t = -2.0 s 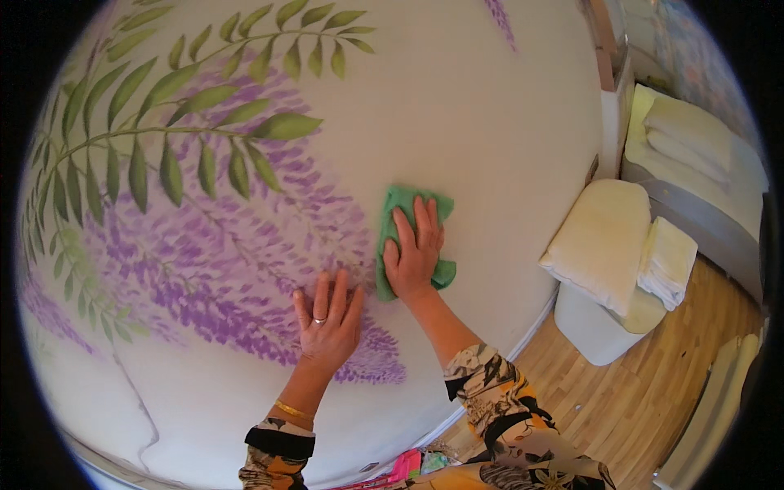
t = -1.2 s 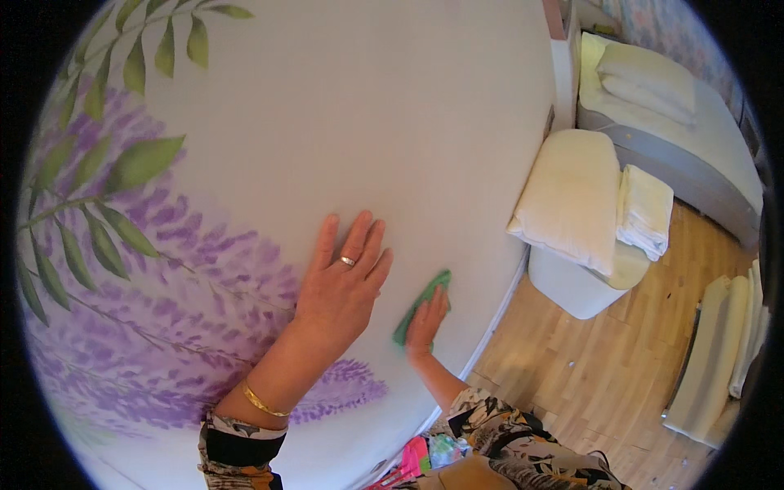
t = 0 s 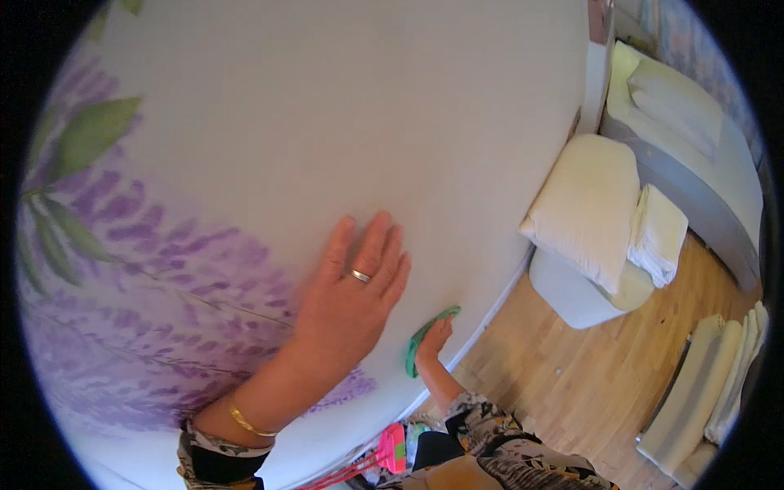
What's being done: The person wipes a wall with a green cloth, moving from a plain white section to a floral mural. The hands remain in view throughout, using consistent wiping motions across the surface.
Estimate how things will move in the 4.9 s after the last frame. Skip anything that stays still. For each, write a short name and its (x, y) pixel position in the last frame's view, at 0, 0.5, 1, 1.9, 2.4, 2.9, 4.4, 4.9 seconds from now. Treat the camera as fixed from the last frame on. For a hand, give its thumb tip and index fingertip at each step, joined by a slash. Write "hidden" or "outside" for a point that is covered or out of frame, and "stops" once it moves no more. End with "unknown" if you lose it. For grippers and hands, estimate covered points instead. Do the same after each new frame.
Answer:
green cloth: (428, 338) (420, 243) (391, 156) (407, 272) (451, 221) (449, 312) (476, 262) (428, 206)
left hand: (381, 296)/(397, 259) (333, 239)/(330, 187) (341, 238)/(334, 169) (350, 268)/(368, 222) (357, 287)/(374, 238) (360, 287)/(372, 245) (343, 283)/(351, 238) (376, 262)/(371, 225)
right hand: (440, 316)/(450, 309) (401, 245)/(415, 209) (337, 171)/(335, 122) (385, 276)/(397, 243) (442, 212)/(456, 183) (461, 289)/(470, 283) (485, 231)/(495, 224) (392, 244)/(381, 224)

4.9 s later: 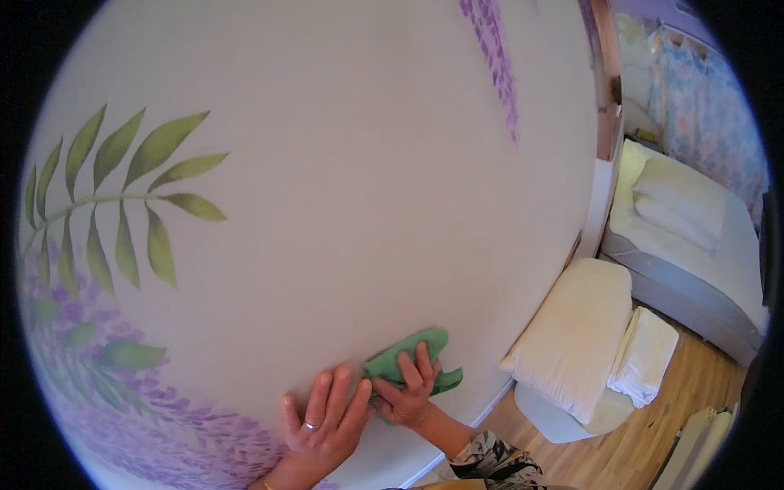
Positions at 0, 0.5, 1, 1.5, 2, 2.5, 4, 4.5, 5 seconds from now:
green cloth: (412, 364) (458, 299) (485, 349) (441, 359) (475, 272) (495, 314) (487, 228) (477, 235) (509, 276)
left hand: (360, 407)/(359, 383) (372, 390)/(361, 365) (371, 384)/(361, 358) (389, 394)/(378, 372) (393, 390)/(384, 370) (387, 391)/(384, 368) (421, 329)/(409, 307) (435, 322)/(418, 296) (423, 316)/(418, 294)
right hand: (376, 390)/(369, 375) (431, 301)/(439, 271) (491, 337)/(502, 328) (417, 373)/(424, 349) (450, 273)/(461, 241) (496, 307)/(510, 292) (457, 249)/(458, 221) (452, 271)/(445, 244) (496, 279)/(504, 254)

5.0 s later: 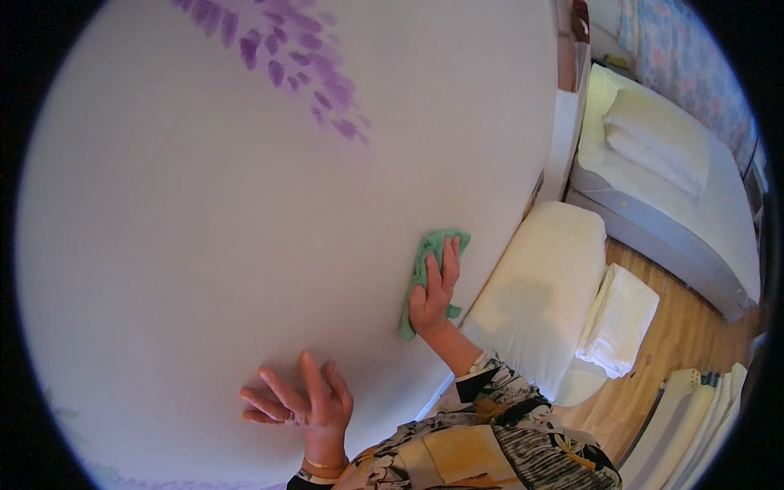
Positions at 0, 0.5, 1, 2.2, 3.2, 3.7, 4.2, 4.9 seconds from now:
green cloth: (434, 279) (386, 294) (442, 288) (404, 222) (439, 302) (432, 234) (472, 243) (435, 294)
left hand: (320, 365)/(302, 352) (364, 346)/(349, 326) unknown
right hand: (417, 283)/(424, 254) (354, 330)/(348, 306) (431, 284)/(442, 258) (358, 252)/(359, 216) (442, 280)/(456, 269) (411, 235)/(412, 204) (474, 230)/(485, 214) (434, 285)/(450, 269)

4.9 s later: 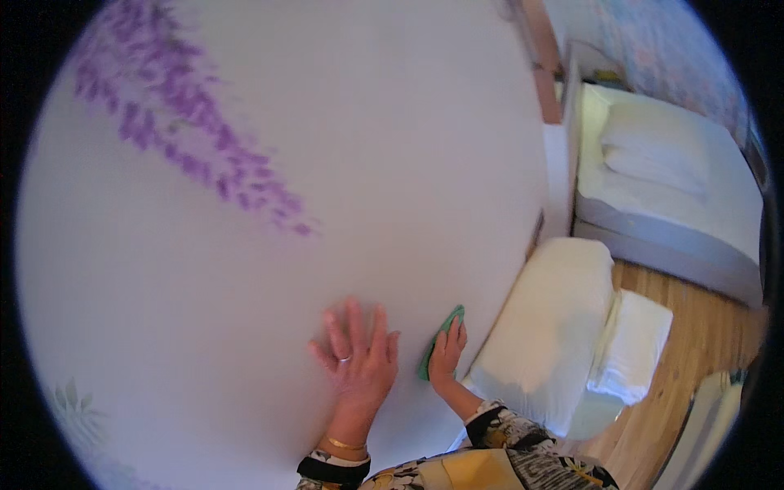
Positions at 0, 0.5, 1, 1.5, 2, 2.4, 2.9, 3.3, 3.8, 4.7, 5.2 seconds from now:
green cloth: (441, 342) (383, 289) (454, 272) (433, 303) (448, 281) (467, 286) (459, 354) (448, 274) (386, 295) (426, 301) (406, 295)
left hand: (389, 334)/(378, 311) (391, 360)/(375, 342) (383, 353)/(373, 335) (396, 300)/(391, 271) (411, 329)/(405, 296) (389, 351)/(385, 315) (401, 308)/(398, 272) (416, 316)/(416, 280) (377, 356)/(362, 341) (347, 367)/(326, 349) (350, 398)/(332, 386)
right hand: (439, 334)/(454, 318) (355, 312)/(345, 287) (442, 264)/(451, 236) (416, 296)/(429, 272) (430, 277)/(438, 249) (461, 273)/(474, 253) (466, 328)/(475, 323) (435, 271)/(447, 247) (360, 329)/(346, 306) (407, 297)/(416, 270) (382, 313)/(377, 284)

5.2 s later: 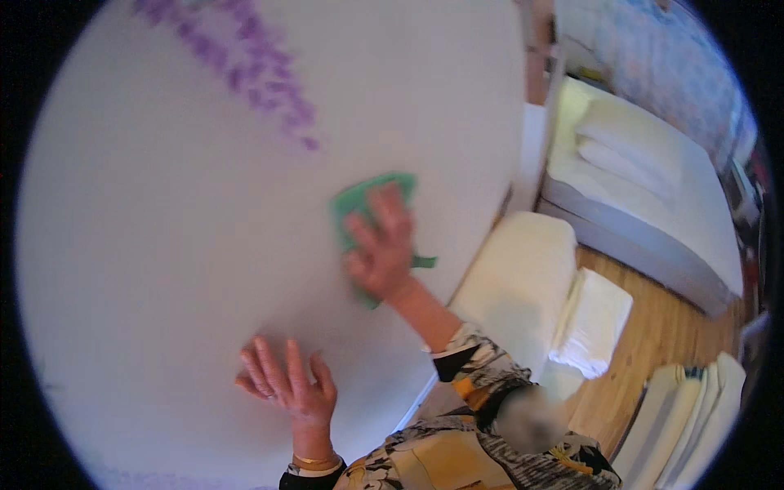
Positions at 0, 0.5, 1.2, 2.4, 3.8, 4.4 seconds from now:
green cloth: (376, 233) (328, 321) (425, 269) (442, 241) (401, 268) (351, 290)
left hand: (308, 353)/(288, 337) (333, 369)/(304, 356) (325, 372)/(316, 361) (344, 334)/(342, 318) (346, 354)/(349, 337) (306, 365)/(307, 348)
right hand: (347, 252)/(346, 217) (305, 361)/(291, 342) (419, 262)/(430, 239) (441, 230)/(453, 210) (387, 266)/(399, 235) (329, 320)/(312, 308)

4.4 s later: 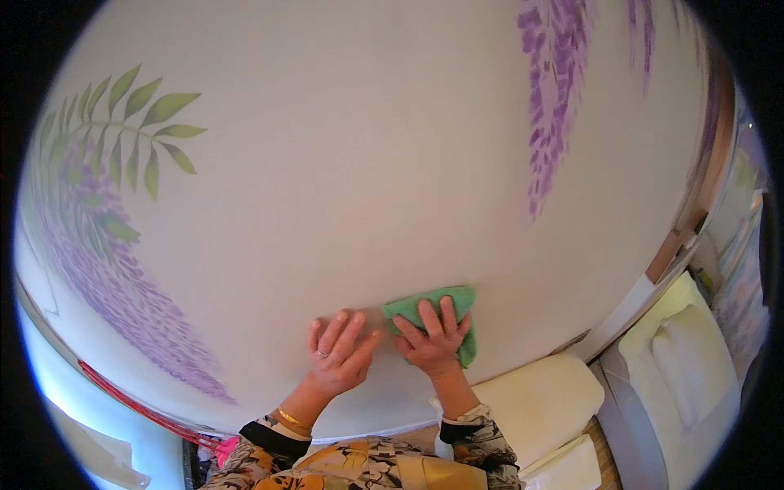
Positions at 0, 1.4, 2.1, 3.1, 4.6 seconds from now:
green cloth: (434, 321) (413, 340) (527, 275) (454, 276) (312, 293)
left hand: (361, 343)/(374, 333) (340, 340)/(349, 327) (334, 346)/(340, 332) (349, 353)/(357, 336) (364, 292)/(356, 267)
right hand: (401, 327)/(399, 311) (385, 346)/(381, 333) (513, 268)/(531, 242) (414, 286)/(414, 262) (429, 265)/(419, 241)

